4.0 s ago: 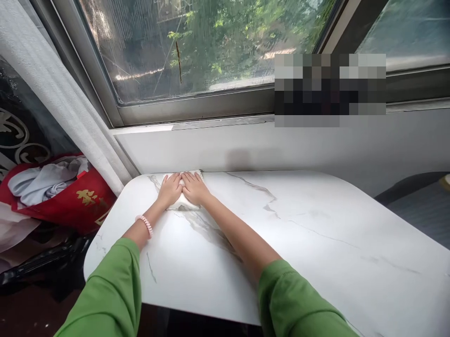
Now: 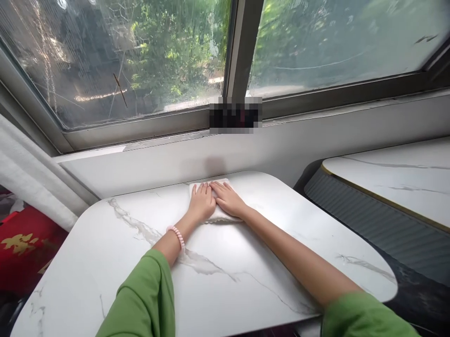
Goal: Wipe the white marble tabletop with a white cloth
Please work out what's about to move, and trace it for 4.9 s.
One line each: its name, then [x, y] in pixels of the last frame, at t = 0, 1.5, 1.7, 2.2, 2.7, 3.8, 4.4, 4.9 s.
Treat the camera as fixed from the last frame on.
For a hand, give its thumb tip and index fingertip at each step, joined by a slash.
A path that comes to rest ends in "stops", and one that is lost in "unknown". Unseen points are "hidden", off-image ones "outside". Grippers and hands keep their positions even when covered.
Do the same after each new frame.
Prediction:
white cloth: [214, 201] [218, 188] [228, 194] [330, 248] [299, 214] [302, 222] [324, 267] [246, 204]
left hand: [213, 195]/[211, 186] [215, 181]/[217, 176] [225, 187]/[223, 180] [336, 239]/[316, 213] [298, 206]/[288, 191] [299, 213]/[289, 198] [324, 256]/[307, 228] [244, 197]/[242, 187]
right hand: [216, 196]/[208, 184] [219, 182]/[213, 173] [229, 189]/[219, 178] [331, 239]/[313, 214] [298, 206]/[282, 189] [301, 215]/[285, 195] [325, 254]/[300, 225] [248, 197]/[237, 185]

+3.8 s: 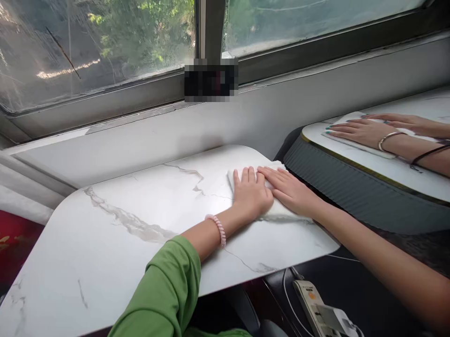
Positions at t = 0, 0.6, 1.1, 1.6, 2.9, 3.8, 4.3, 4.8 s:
white cloth: [269, 193] [281, 232] [220, 181] [204, 166] [210, 228] [177, 184] [186, 258] [176, 258]
left hand: [266, 185]/[259, 171] [281, 223]/[271, 199] [218, 174]/[218, 164] [202, 157]/[204, 154] [210, 217]/[211, 200] [173, 178]/[175, 170] [186, 247]/[186, 223] [173, 243]/[173, 219]
right hand: [268, 187]/[255, 169] [283, 220]/[264, 196] [221, 174]/[212, 163] [204, 160]/[200, 151] [212, 220]/[205, 197] [176, 179]/[174, 168] [188, 249]/[180, 224] [176, 242]/[168, 216]

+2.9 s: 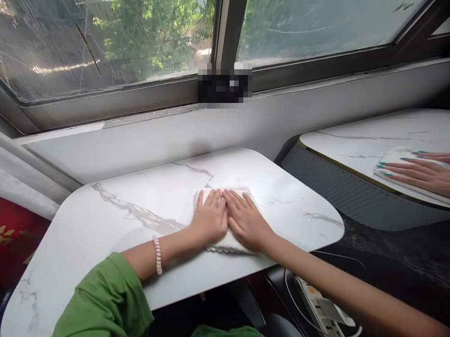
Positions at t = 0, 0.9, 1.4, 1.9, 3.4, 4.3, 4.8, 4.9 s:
white cloth: [226, 221] [189, 181] [206, 249] [196, 249] [163, 273] [133, 189] [126, 210] [123, 226]
left hand: [227, 211]/[226, 195] [186, 174]/[186, 167] [207, 238]/[204, 216] [193, 234]/[190, 212] [157, 257]/[161, 232] [127, 180]/[133, 174] [123, 201]/[127, 191] [119, 216]/[124, 202]
right hand: [228, 213]/[220, 192] [189, 175]/[185, 165] [209, 240]/[198, 217] [196, 234]/[187, 209] [161, 260]/[155, 233] [131, 182]/[131, 173] [125, 203]/[127, 190] [121, 219]/[123, 201]

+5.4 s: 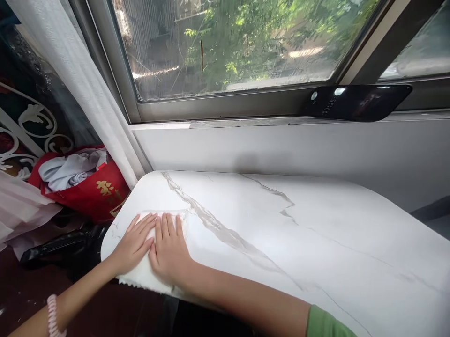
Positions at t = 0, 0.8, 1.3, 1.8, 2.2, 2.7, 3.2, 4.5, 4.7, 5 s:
white cloth: [153, 251] [158, 183] [147, 204] [122, 260] [129, 230] [160, 185] [161, 191] [188, 187] [194, 182] [196, 187]
left hand: [151, 238]/[160, 219] [159, 174]/[163, 169] [148, 195]/[154, 186] [116, 246]/[125, 228] [126, 219]/[133, 207] [159, 178]/[164, 172] [160, 184]/[165, 177] [187, 180]/[189, 173] [192, 175]/[195, 169] [194, 180]/[196, 173]
right hand: [150, 244]/[155, 219] [157, 177]/[163, 167] [147, 198]/[152, 185] [114, 255]/[122, 228] [123, 224]/[131, 205] [159, 179]/[162, 170] [162, 184]/[164, 174] [189, 182]/[188, 172] [195, 177]/[194, 168] [197, 181]/[196, 172]

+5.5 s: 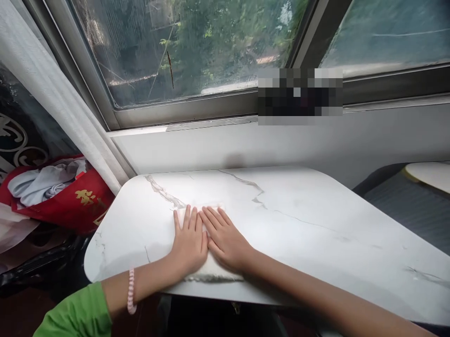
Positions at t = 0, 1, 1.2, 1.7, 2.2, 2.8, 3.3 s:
white cloth: [207, 243] [205, 186] [206, 183] [220, 203] [289, 280] [246, 202] [237, 181]
left hand: [205, 232]/[203, 213] [203, 179]/[203, 173] [203, 175]/[203, 170] [218, 194]/[215, 184] [288, 271]/[270, 236] [244, 194]/[241, 181] [235, 175]/[235, 166]
right hand: [207, 237]/[198, 214] [205, 181]/[200, 172] [206, 177]/[202, 168] [221, 197]/[213, 184] [285, 272]/[276, 238] [249, 193]/[240, 180] [241, 175]/[234, 166]

